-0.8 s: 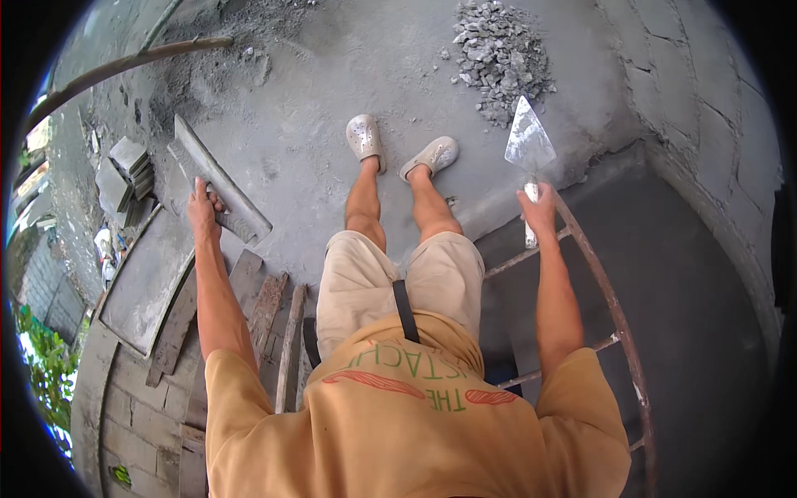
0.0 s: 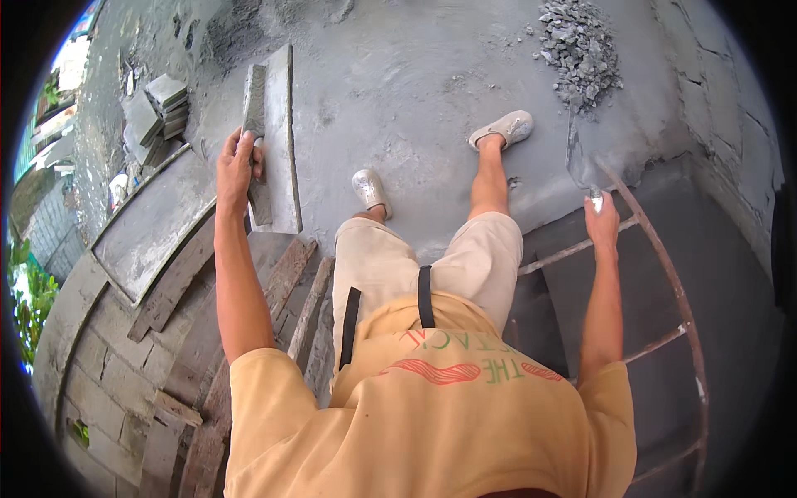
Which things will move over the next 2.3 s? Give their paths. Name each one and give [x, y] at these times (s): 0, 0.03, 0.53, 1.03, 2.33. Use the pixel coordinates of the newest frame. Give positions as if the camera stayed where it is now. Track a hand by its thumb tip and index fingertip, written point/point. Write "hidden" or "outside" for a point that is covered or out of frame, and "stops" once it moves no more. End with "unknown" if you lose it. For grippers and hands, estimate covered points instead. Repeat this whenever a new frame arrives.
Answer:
pointed steel trowel with white handle: [582, 164] [571, 168] [369, 176] [453, 112] [505, 86]
long rectangular plastering float: [274, 141] [268, 150] [290, 163] [342, 85] [340, 68]
left hand: [251, 132]/[253, 130] [247, 141]/[251, 139] [282, 150]/[278, 143] [338, 65]/[334, 58] [343, 47]/[341, 42]
right hand: [589, 199]/[600, 192] [578, 199]/[590, 194] [387, 186]/[394, 177] [471, 124]/[479, 119] [507, 106]/[517, 106]

